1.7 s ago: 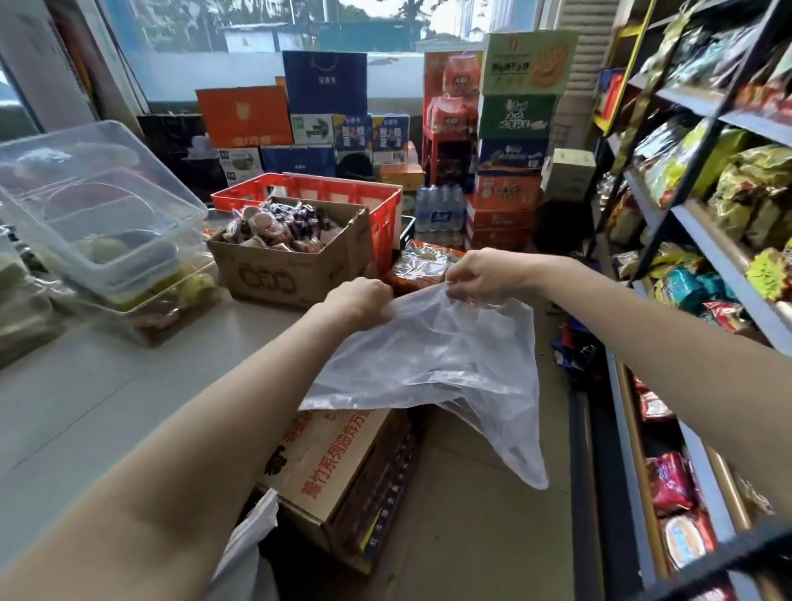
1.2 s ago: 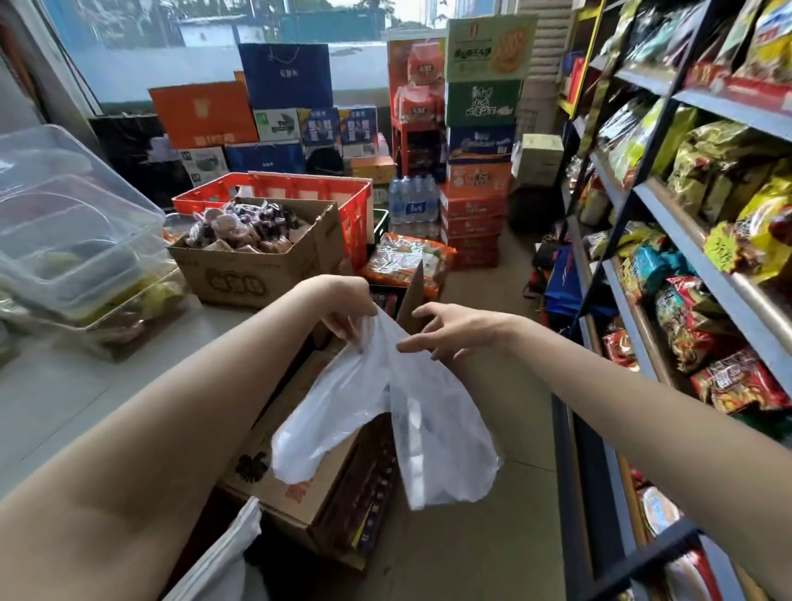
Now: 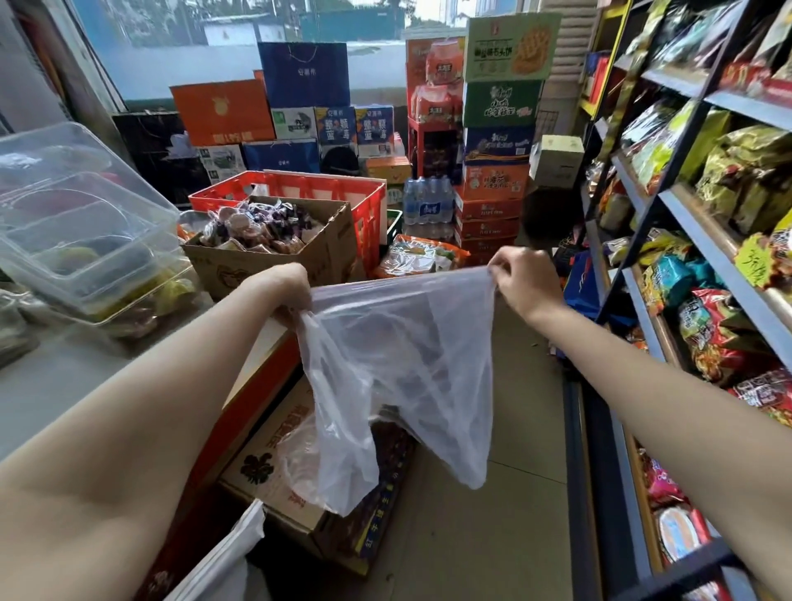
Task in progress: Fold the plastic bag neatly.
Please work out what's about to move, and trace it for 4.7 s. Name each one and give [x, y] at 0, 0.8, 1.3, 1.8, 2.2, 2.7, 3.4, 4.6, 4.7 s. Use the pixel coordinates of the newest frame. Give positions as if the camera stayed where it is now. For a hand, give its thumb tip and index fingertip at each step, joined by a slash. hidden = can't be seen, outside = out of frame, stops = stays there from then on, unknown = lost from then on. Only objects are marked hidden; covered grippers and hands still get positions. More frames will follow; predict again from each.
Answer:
clear plastic bag: [394, 366] [378, 373] [367, 376] [422, 368] [438, 392] [377, 388] [281, 394] [112, 473] [130, 470]
left hand: [302, 310]/[302, 313] [328, 271]/[353, 287] [321, 255]/[344, 264] [347, 244]/[356, 229] [325, 256]/[330, 258] [396, 257]/[395, 226] [151, 245]/[147, 249] [35, 478]/[26, 450] [96, 475]/[88, 446]
right hand: [492, 262]/[489, 265] [451, 335]/[445, 346] [368, 292]/[390, 327] [496, 205]/[497, 206] [490, 243]/[475, 246] [391, 254]/[396, 223] [314, 296]/[334, 307] [167, 373]/[171, 352] [194, 372]/[204, 347]

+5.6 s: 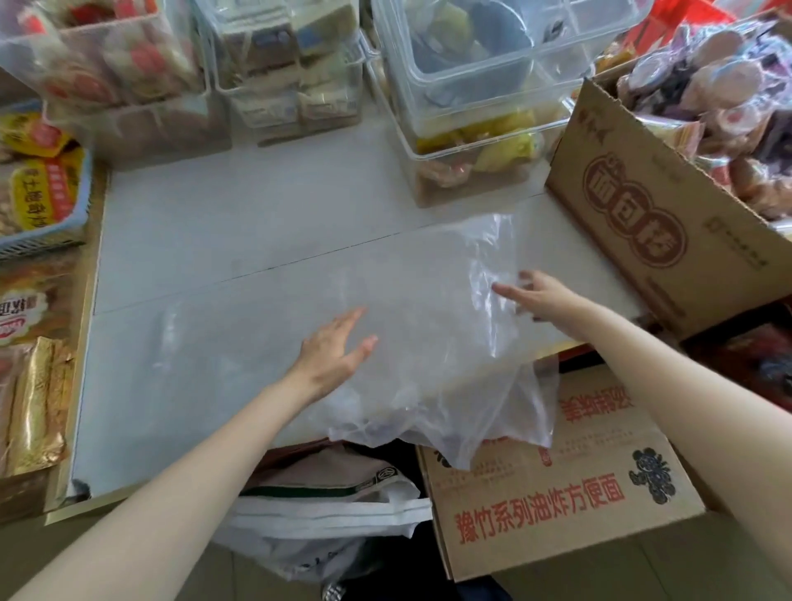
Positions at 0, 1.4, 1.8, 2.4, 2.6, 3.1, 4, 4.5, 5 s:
clear plastic bag: [353, 341] [330, 307] [337, 304] [333, 309] [335, 316] [365, 317] [394, 325] [374, 317] [374, 322]
left hand: [381, 335]/[365, 305] [355, 360]/[357, 309] [354, 348]/[352, 308] [372, 365]/[359, 310] [406, 363]/[381, 306] [403, 328]/[388, 270] [390, 302]/[373, 257] [396, 373]/[388, 332] [400, 386]/[389, 343]
right hand: [490, 283]/[519, 274] [502, 261]/[523, 247] [449, 287]/[455, 292] [462, 290]/[486, 268] [473, 264]/[479, 272] [423, 291]/[416, 249] [465, 251]/[463, 227] [424, 355]/[412, 320] [504, 377]/[501, 321]

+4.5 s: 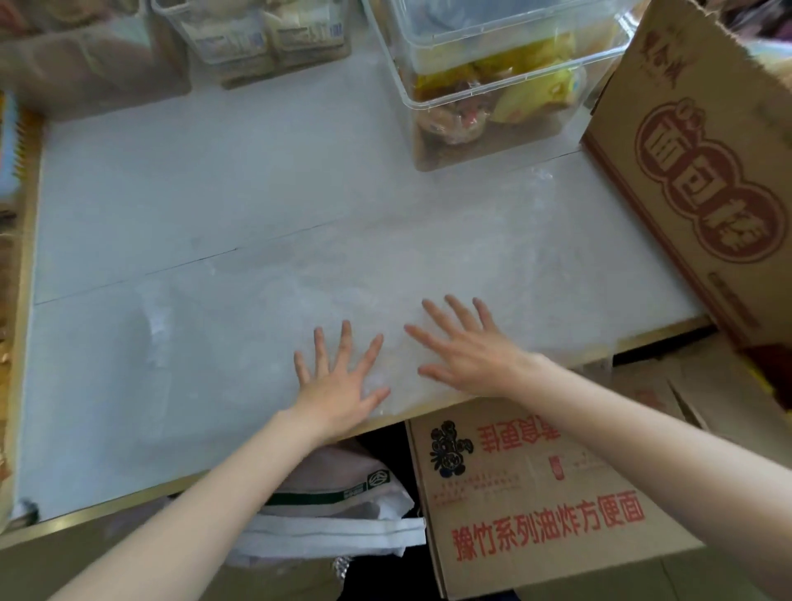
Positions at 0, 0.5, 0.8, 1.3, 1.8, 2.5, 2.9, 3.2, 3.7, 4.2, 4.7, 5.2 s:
clear plastic bag: [359, 316] [358, 324] [349, 332] [243, 386] [208, 426] [328, 418] [223, 485] [197, 449] outside [227, 501] [299, 330] [260, 292]
left hand: [386, 385]/[378, 332] [390, 403]/[378, 346] [381, 419]/[372, 360] [146, 452]/[173, 438] [17, 517]/[64, 493] [107, 599]/[112, 493] [47, 485]/[66, 456] outside outside outside/[54, 442] [234, 372]/[201, 348] [251, 350]/[254, 308]
right hand: [419, 366]/[406, 319] [517, 397]/[516, 322] [553, 323]/[526, 321] [408, 403]/[380, 308] [362, 406]/[355, 385] [217, 531]/[201, 488] [215, 483]/[205, 431] [249, 380]/[228, 357] outside [352, 435]/[358, 464] [360, 243]/[355, 264] [285, 236]/[285, 202]

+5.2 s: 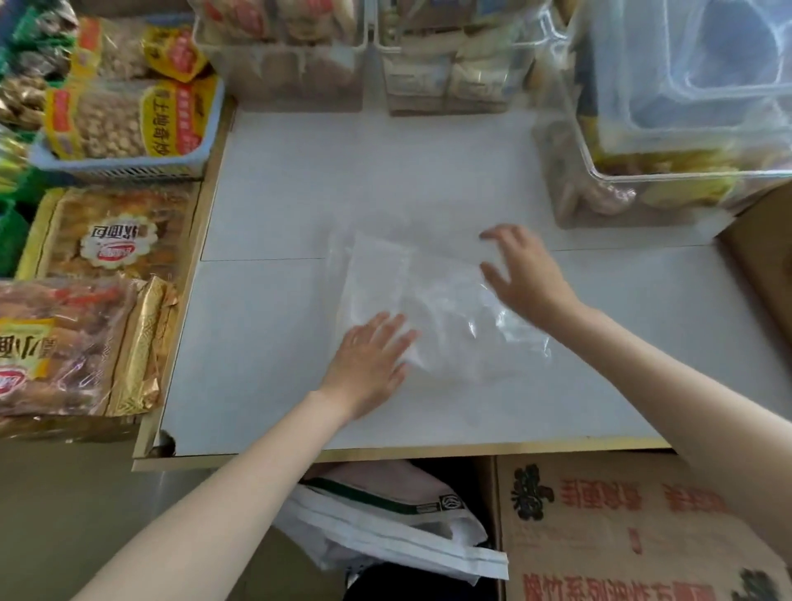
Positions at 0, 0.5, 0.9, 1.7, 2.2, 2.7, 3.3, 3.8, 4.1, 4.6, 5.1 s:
clear plastic bag: [433, 304] [429, 309] [435, 354] [427, 316] [415, 309] [415, 323] [411, 322] [423, 327] [429, 319] [434, 316] [422, 304]
left hand: [411, 353]/[417, 316] [355, 377]/[371, 342] [368, 352]/[359, 335] [384, 357]/[374, 289] [390, 385]/[382, 337] [338, 373]/[325, 380] [309, 321]/[296, 319] [437, 337]/[436, 294] [411, 341]/[407, 296] [411, 328]/[400, 307] [372, 304]/[374, 261]
right hand: [476, 263]/[478, 234] [517, 383]/[492, 330] [487, 362]/[482, 322] [421, 237]/[419, 226] [492, 351]/[483, 307] [519, 367]/[509, 378] [514, 298]/[520, 317] [461, 314]/[444, 285] [451, 311]/[452, 274] [452, 307]/[462, 277] [466, 309]/[482, 275]

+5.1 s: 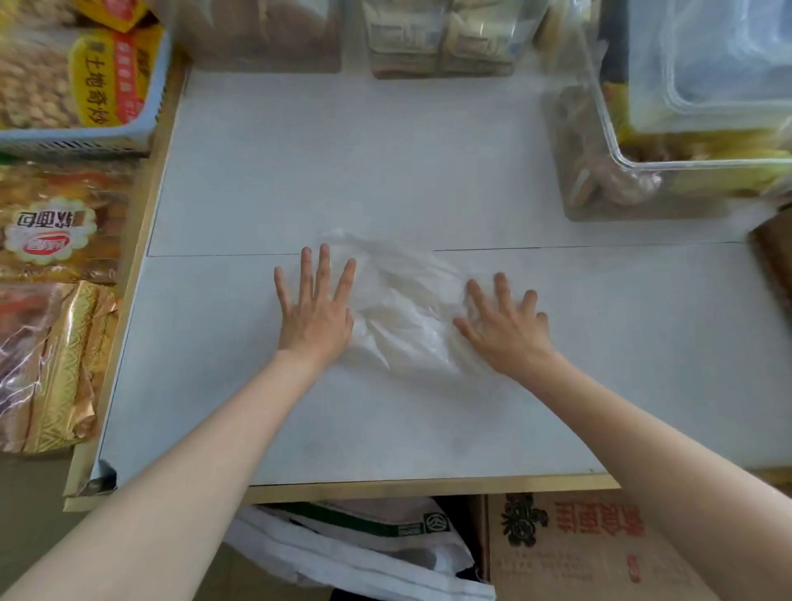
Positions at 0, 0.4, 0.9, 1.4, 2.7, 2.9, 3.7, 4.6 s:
clear plastic bag: [406, 310] [393, 347] [391, 200] [407, 321] [420, 328] [418, 328] [410, 344] [479, 300]
left hand: [348, 310]/[350, 259] [333, 360]/[299, 330] [345, 227]/[350, 219] [343, 345]/[304, 315] [410, 337]/[406, 285] [411, 335]/[404, 284] [358, 342]/[342, 335] [433, 294]/[422, 282]
right hand: [458, 317]/[477, 275] [426, 319]/[446, 276] [432, 221]/[445, 197] [458, 348]/[474, 337] [434, 335]/[449, 282] [431, 335]/[444, 285] [467, 323]/[486, 351] [549, 251]/[535, 283]

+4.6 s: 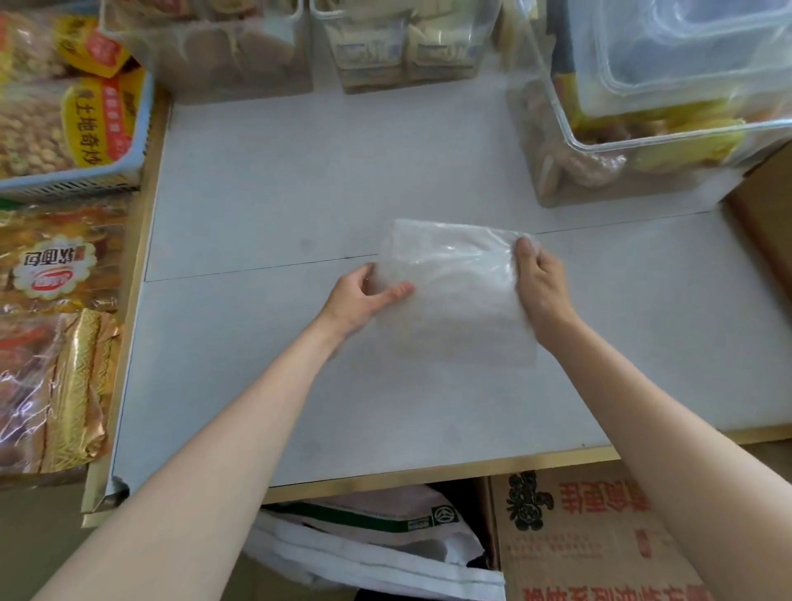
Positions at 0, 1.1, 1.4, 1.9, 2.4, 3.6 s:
clear plastic bag: [455, 291] [452, 331] [479, 293] [568, 309] [590, 291] [717, 310]
left hand: [411, 289]/[399, 279] [406, 300]/[407, 269] [420, 241]/[417, 232] [518, 296]/[530, 265] [506, 364]/[533, 328] [674, 313]/[729, 249]
right hand: [518, 238]/[508, 269] [468, 280]/[469, 263] [507, 250]/[504, 228] [628, 339]/[678, 329] [571, 338]/[622, 276] [654, 340]/[756, 314]

